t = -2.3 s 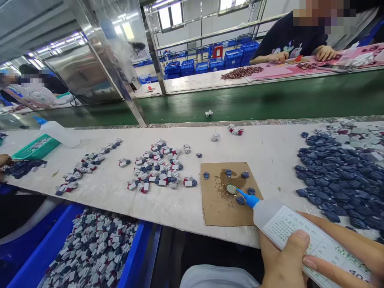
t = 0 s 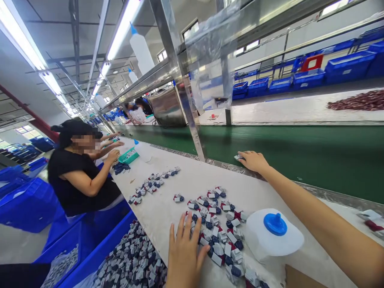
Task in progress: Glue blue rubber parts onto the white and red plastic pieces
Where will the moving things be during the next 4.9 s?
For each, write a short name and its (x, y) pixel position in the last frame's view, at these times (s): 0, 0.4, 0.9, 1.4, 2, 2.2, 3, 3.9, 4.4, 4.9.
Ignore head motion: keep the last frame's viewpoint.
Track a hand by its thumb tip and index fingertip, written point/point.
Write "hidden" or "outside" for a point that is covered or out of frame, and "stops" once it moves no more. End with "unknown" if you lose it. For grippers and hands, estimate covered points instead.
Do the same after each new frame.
white and red plastic piece: (238, 158) (237, 157) outside hidden outside outside outside outside outside outside
left hand: (198, 239)/(201, 217) (209, 239)/(211, 226) outside unknown
right hand: (239, 159)/(240, 153) (235, 158)/(237, 156) outside unknown

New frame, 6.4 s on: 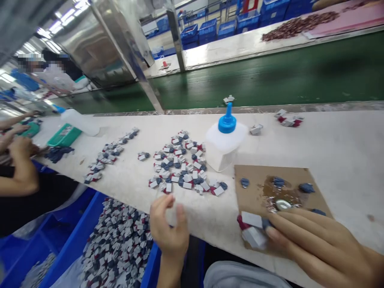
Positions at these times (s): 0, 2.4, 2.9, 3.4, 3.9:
white and red plastic piece: (229, 99) (144, 143) (202, 207) (233, 210) (242, 219)
blue rubber part: hidden hidden hidden (296, 207) (285, 204)
left hand: (180, 201)/(173, 193) (151, 130)/(153, 141) (218, 217)/(204, 203) (255, 220)/(237, 204) (269, 234)/(243, 210)

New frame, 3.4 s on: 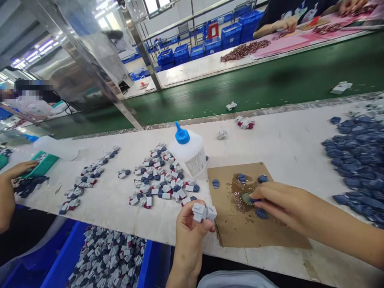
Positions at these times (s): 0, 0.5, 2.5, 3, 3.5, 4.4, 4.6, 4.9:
white and red plastic piece: (204, 213) (210, 219) hidden hidden hidden hidden hidden hidden
blue rubber part: (253, 199) (244, 198) hidden hidden hidden hidden hidden hidden
white and red plastic piece: (232, 106) (232, 106) (181, 114) (137, 154) (175, 210) (226, 223) (234, 229) (239, 237)
blue rubber part: hidden hidden hidden hidden (260, 202) (252, 208) (252, 229) (254, 238)
left hand: (212, 217)/(203, 206) (221, 227)/(205, 210) (181, 120)/(179, 116) (140, 163)/(141, 148) (180, 215)/(175, 201) (234, 233)/(219, 217) (244, 244)/(227, 223) (262, 267)/(231, 231)
right hand: (258, 201)/(255, 206) (250, 198)/(245, 204) (359, 154)/(351, 156) (325, 149)/(310, 154) (267, 199)/(252, 202) (247, 212)/(249, 207) (247, 237)/(256, 235) (250, 246)/(266, 247)

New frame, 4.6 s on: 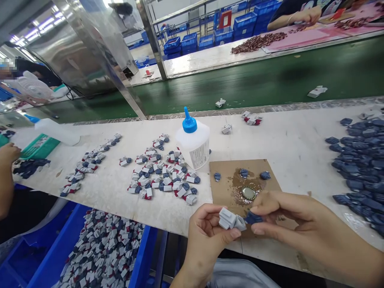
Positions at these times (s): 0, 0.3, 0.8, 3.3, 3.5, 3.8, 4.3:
white and red plastic piece: (231, 220) (236, 227) (243, 244) hidden hidden hidden hidden
blue rubber part: (253, 218) (254, 227) (261, 244) hidden hidden hidden hidden
white and red plastic piece: (220, 102) (220, 102) (220, 102) (81, 169) (178, 205) (238, 224) (214, 214)
blue rubber part: hidden hidden hidden hidden hidden (332, 176) (251, 186)
left hand: (244, 232)/(227, 212) (259, 254)/(231, 220) (267, 280)/(237, 236) (131, 166)/(128, 155) (172, 197)/(162, 188) (242, 226)/(229, 203) (223, 217)/(215, 204)
right hand: (249, 225)/(256, 225) (250, 234)/(265, 236) (257, 252)/(267, 255) unknown

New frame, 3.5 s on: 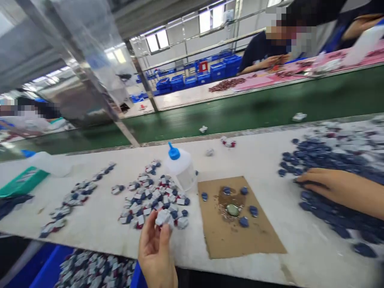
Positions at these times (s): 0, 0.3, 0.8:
white and red plastic piece: (164, 218) (218, 237) (200, 230)
blue rubber part: hidden (290, 187) (235, 202)
left hand: (163, 219)/(154, 211) (223, 239)/(214, 220) (207, 232)/(203, 223)

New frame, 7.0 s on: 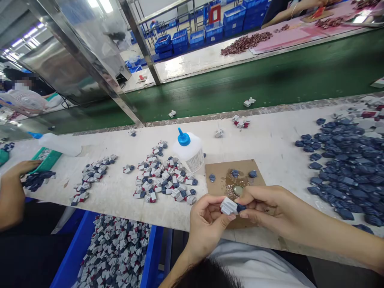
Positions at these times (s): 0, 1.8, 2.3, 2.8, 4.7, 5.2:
white and red plastic piece: (172, 114) (141, 141) (177, 204) (213, 209) (168, 184) hidden
blue rubber part: hidden (290, 142) (262, 171) (239, 190) (166, 192) hidden
white and red plastic piece: (249, 102) (249, 102) (249, 102) (249, 102) (249, 102) (154, 105)
left hand: (240, 219)/(227, 202) (143, 140)/(144, 143) (185, 201)/(176, 195) (224, 215)/(214, 209) (174, 192)/(176, 180) (161, 110)/(159, 108)
right hand: (238, 213)/(245, 220) (291, 143)/(286, 142) (261, 173)/(259, 173) (234, 193)/(247, 196) unknown

